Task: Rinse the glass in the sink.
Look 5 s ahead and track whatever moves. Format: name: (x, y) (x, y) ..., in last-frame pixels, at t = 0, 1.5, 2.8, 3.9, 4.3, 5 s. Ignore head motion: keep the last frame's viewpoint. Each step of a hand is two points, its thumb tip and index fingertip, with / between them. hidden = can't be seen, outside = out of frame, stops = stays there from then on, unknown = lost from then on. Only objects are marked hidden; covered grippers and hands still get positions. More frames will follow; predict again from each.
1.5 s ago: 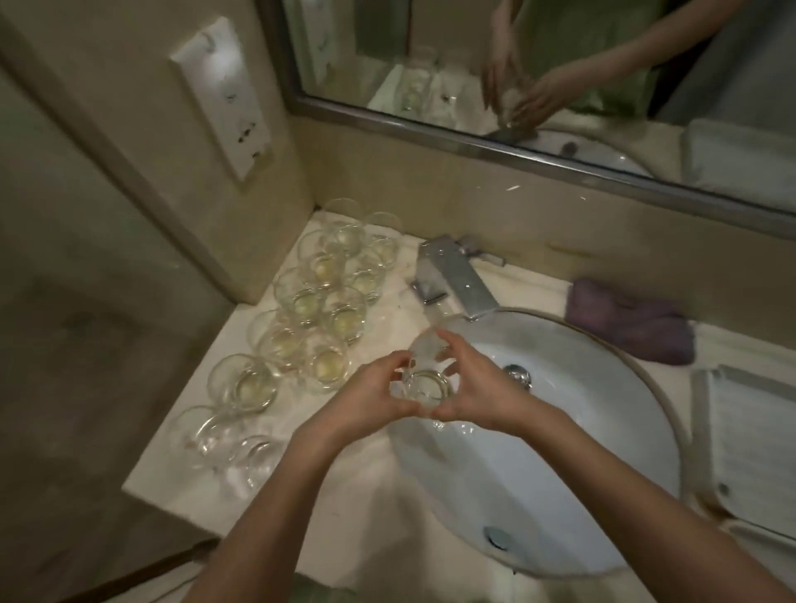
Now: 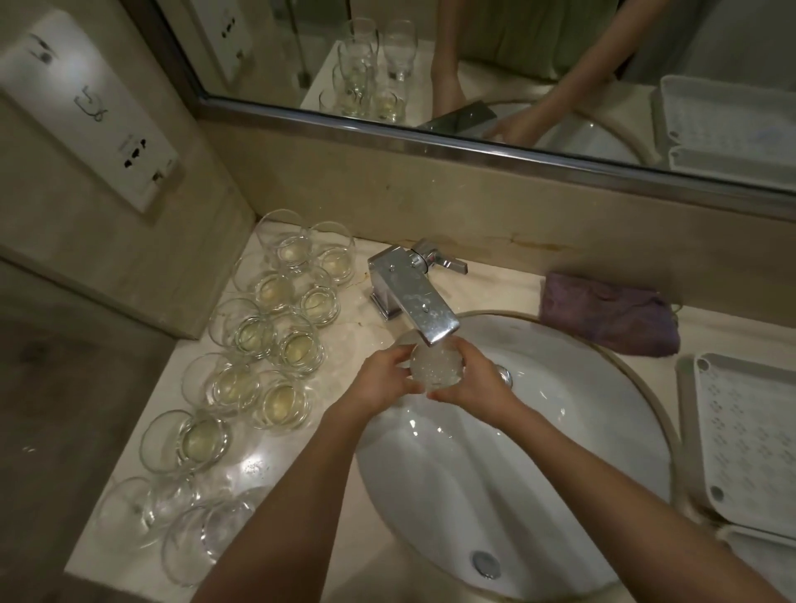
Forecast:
left hand: (423, 391)/(426, 354) (425, 398)/(418, 379) (413, 390)/(416, 347) (431, 375)/(417, 348) (431, 349)/(426, 367) (454, 397)/(421, 346)
right hand: (425, 394)/(440, 339) (431, 400)/(433, 345) (420, 397)/(430, 349) (444, 346)/(428, 363) (431, 395)/(431, 336) (440, 347)/(425, 361)

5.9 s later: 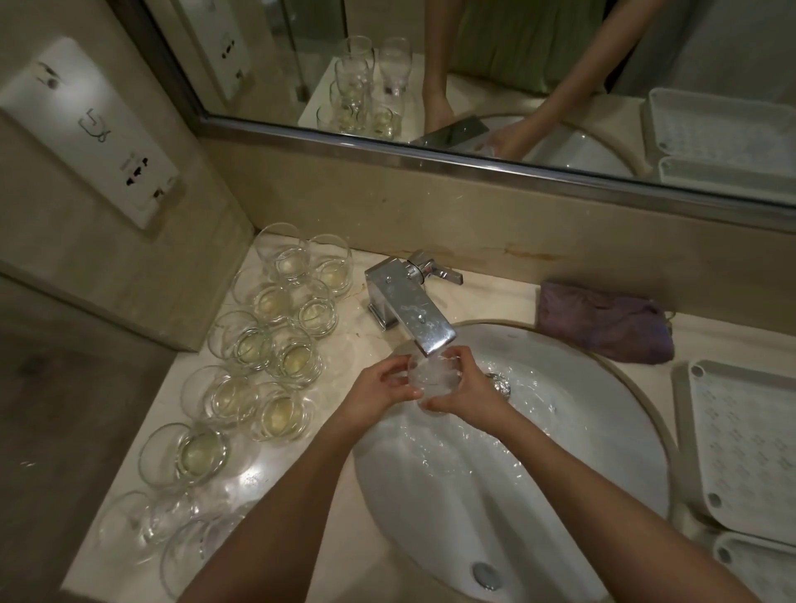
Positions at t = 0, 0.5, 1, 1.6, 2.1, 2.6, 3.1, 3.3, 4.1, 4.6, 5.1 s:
clear drinking glass: (434, 377) (431, 381) (427, 379) (435, 380) (437, 374) (433, 382) (437, 376) (436, 378) (437, 374) (448, 389) (489, 366)
left hand: (418, 398)/(415, 365) (411, 396)/(413, 371) (407, 387)/(412, 369) (415, 399)/(418, 368) (417, 396)/(414, 359) (419, 402)/(414, 369) (416, 393)/(413, 363) (413, 398)/(413, 369) (408, 392)/(419, 366) (415, 398)/(433, 371) (444, 392)/(458, 369)
right hand: (420, 404)/(439, 358) (412, 402)/(433, 356) (411, 398)/(430, 356) (418, 412)/(439, 360) (416, 405)/(445, 356) (417, 412)/(442, 358) (417, 403)/(445, 355) (421, 409)/(443, 359) (420, 403)/(446, 354) (426, 422)/(454, 374) (492, 406)/(499, 318)

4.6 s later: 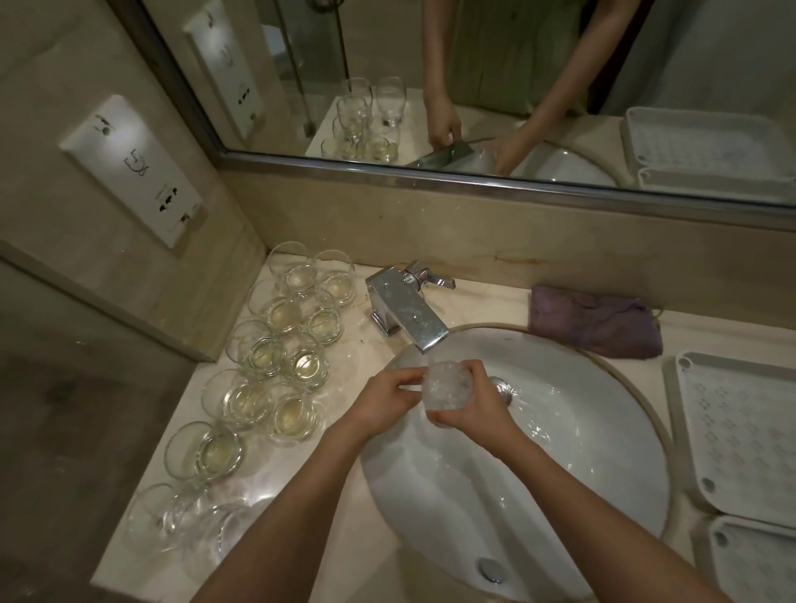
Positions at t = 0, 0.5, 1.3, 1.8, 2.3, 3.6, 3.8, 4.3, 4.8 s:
clear drinking glass: (446, 387) (478, 356) (485, 343) (259, 480) (245, 471) (257, 472) stops
clear drinking glass: (205, 451) (205, 451) (205, 451) (205, 451) (203, 448) (391, 398) (420, 396) (431, 384) (429, 384)
left hand: (416, 395)/(432, 370) (439, 383)/(452, 363) (409, 408)/(418, 374) (206, 469)/(190, 417) (224, 475)/(174, 414) (400, 421)/(382, 351) (406, 424)/(406, 360) (419, 407)/(418, 368) (422, 404)/(419, 369)
right hand: (427, 417)/(451, 372) (481, 392)/(484, 312) (490, 381)/(482, 303) (252, 532)/(243, 440) (252, 511)/(225, 440) (382, 438)/(398, 381) (413, 431)/(431, 381) (423, 412)/(436, 366) (418, 405)/(429, 370)

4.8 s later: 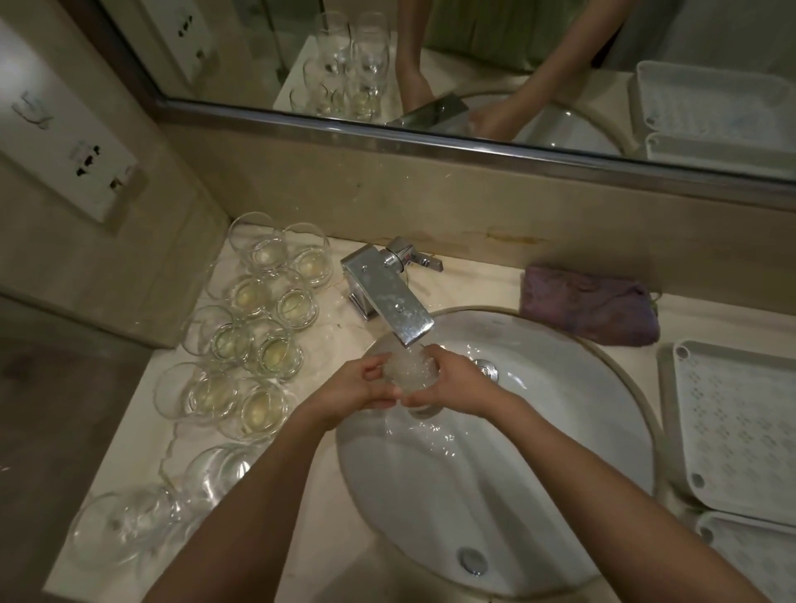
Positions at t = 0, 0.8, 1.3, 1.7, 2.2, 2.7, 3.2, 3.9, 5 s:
left hand: (404, 398)/(401, 357) (406, 391)/(406, 340) (403, 398)/(408, 352) (403, 392)/(402, 342) (403, 393)/(403, 345) (430, 384)/(400, 346) (409, 356)/(415, 364) (419, 360)/(406, 368) (425, 352)/(410, 352)
right hand: (399, 400)/(411, 359) (389, 386)/(410, 348) (394, 393)/(414, 351) (397, 394)/(419, 343) (407, 392)/(424, 343) (410, 364)/(402, 372) (410, 370)/(417, 337) (403, 412)/(405, 355) (412, 398)/(419, 336)

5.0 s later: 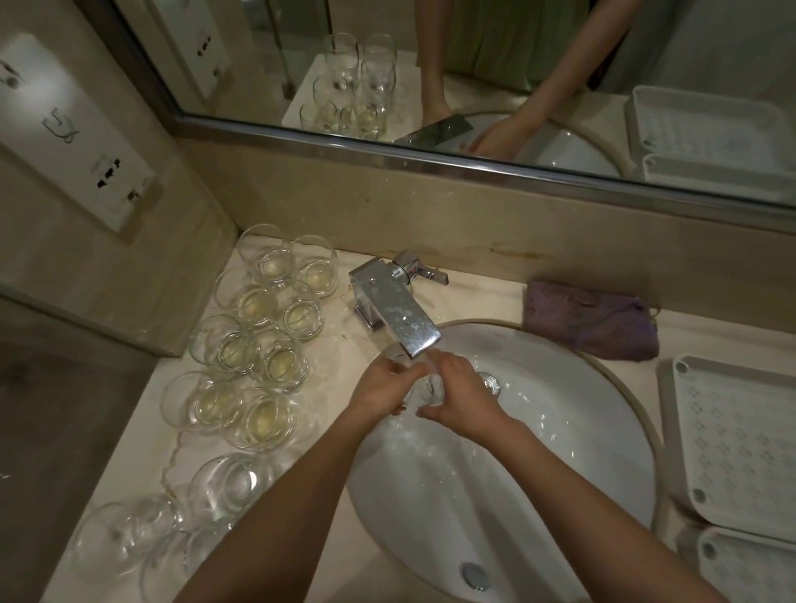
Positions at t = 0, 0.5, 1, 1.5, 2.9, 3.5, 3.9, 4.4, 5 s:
left hand: (430, 363)/(414, 363) (408, 402)/(402, 369) (406, 394)/(400, 370) (411, 397)/(400, 363) (420, 404)/(404, 369) (422, 412)/(402, 368) (417, 414)/(401, 369) (428, 411)/(413, 361) (423, 426)/(401, 360)
right hand: (416, 409)/(423, 347) (405, 412)/(417, 375) (399, 402)/(414, 372) (400, 404)/(415, 365) (414, 414)/(421, 367) (407, 421)/(419, 367) (407, 421)/(413, 368) (413, 422)/(416, 375) (448, 423)/(449, 379)

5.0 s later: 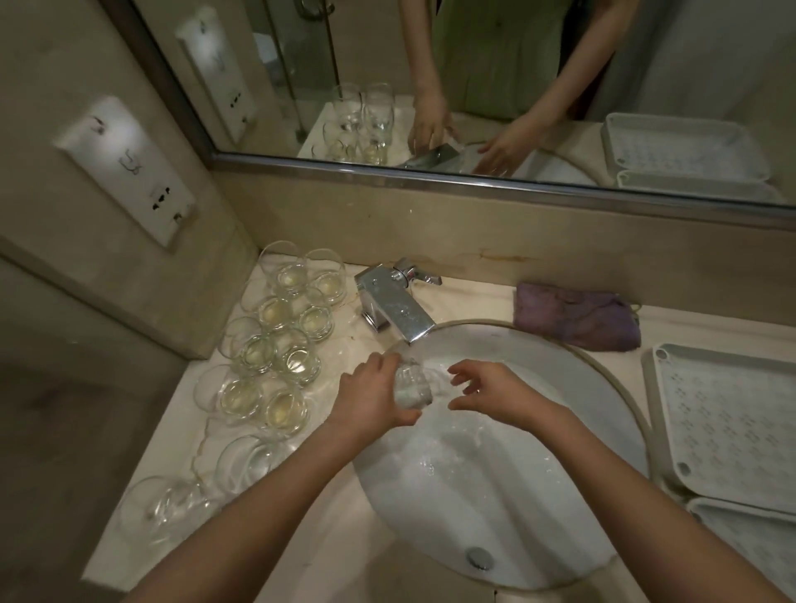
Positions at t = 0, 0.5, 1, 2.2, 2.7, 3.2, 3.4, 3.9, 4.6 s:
clear drinking glass: (414, 387) (350, 352) (198, 352) (198, 443) (196, 453) stops
clear drinking glass: (281, 408) (281, 408) (281, 408) (275, 404) (367, 402) (430, 368) (422, 370) (413, 373) (419, 370)
left hand: (422, 408)/(402, 352) (353, 397)/(370, 364) (238, 377)/(169, 324) (222, 453)/(177, 423) (230, 401)/(181, 351) (417, 395)/(414, 360) (417, 396)/(419, 354) (408, 398)/(404, 361) (416, 386)/(415, 356)
right hand: (446, 406)/(446, 369) (444, 387)/(431, 349) (329, 387)/(312, 343) (284, 426)/(253, 369) (368, 434)/(360, 366) (427, 399)/(432, 343) (421, 399)/(425, 343) (408, 399)/(415, 350) (413, 396)/(419, 353)

